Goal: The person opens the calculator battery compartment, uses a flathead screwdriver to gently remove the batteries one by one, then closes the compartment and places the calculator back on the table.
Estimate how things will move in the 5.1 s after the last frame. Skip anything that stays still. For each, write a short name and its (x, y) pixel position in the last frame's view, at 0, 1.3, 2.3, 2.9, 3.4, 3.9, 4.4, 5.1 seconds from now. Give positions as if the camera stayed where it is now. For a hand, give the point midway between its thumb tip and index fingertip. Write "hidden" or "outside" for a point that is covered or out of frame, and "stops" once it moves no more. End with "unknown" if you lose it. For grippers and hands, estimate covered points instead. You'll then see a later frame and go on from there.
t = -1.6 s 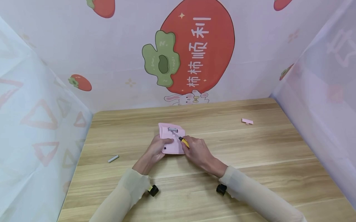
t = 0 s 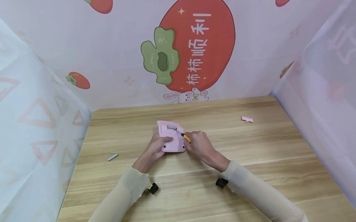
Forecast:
yellow-handled screwdriver: (185, 136) (187, 137) (188, 138) (194, 138) (196, 137) (198, 137) stops
gray battery: (172, 128) (236, 138) hidden hidden hidden hidden hidden hidden
right hand: (182, 137) (182, 137) (184, 138) (190, 137) (194, 136) (196, 137) stops

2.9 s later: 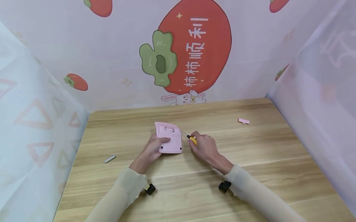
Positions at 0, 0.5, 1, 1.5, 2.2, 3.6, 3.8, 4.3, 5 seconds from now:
yellow-handled screwdriver: (191, 139) (194, 138) (196, 139) (197, 139) (197, 140) (199, 142) stops
right hand: (188, 139) (191, 138) (194, 138) (195, 138) (196, 139) (200, 137) (209, 130) (230, 121) (242, 121)

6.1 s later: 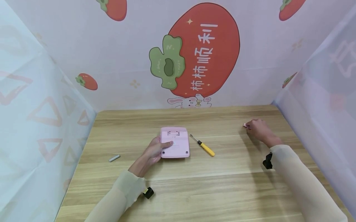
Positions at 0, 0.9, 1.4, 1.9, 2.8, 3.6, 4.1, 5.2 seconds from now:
pink battery cover: (245, 126) (240, 122) (228, 117) (214, 119) (191, 131) (177, 135) stops
left hand: (169, 139) (170, 139) (171, 139) (171, 140) (174, 141) stops
right hand: (245, 127) (239, 122) (227, 121) (213, 123) (189, 134) (177, 139) stops

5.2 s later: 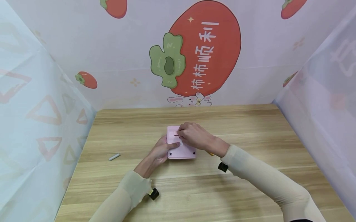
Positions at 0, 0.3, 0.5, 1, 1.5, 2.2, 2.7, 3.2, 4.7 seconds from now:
right hand: (176, 136) (176, 136) (177, 137) (177, 137) (177, 137) (175, 137) (175, 137) (176, 137) (196, 132)

